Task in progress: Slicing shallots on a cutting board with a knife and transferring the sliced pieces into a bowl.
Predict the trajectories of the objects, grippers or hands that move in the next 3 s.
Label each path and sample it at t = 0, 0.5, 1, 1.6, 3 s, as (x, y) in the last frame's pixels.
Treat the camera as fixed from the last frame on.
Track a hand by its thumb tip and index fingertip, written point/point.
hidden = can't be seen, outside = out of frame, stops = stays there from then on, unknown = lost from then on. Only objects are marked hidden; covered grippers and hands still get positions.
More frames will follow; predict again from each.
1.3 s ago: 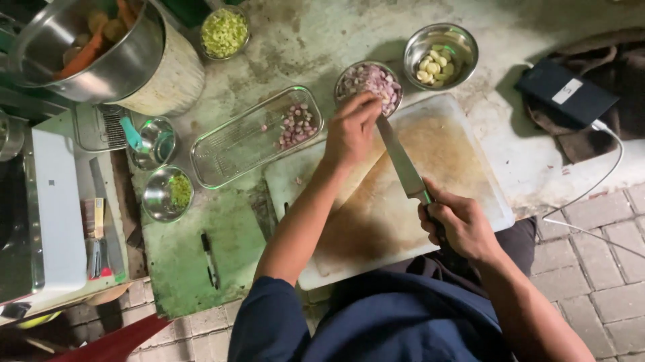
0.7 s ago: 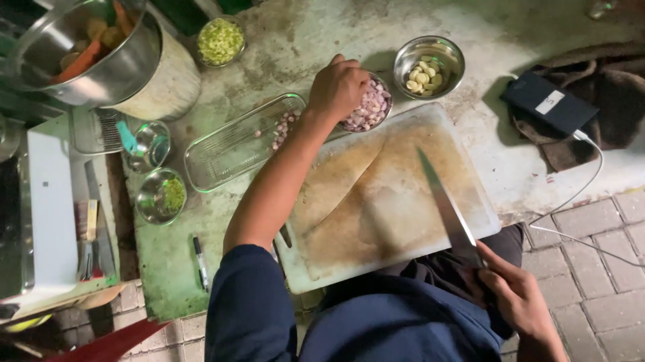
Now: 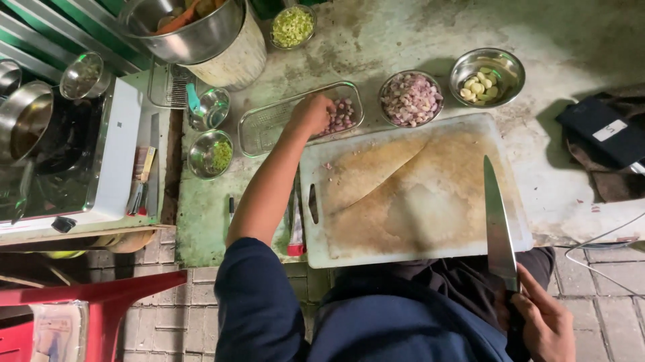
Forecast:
large kitchen knife with black handle: (500, 241) (502, 242) (495, 238) (482, 241) (453, 230)
small peeled shallot: hidden hidden (327, 108) (441, 214) hidden
left hand: (327, 114)/(335, 114) (343, 129)/(335, 120) (334, 117)/(327, 106) (449, 213)/(456, 208) (456, 203)/(455, 208)
right hand: (520, 296)/(520, 266) (515, 295)/(515, 263) (513, 289)/(511, 260) (487, 300)/(501, 263) (465, 298)/(467, 255)

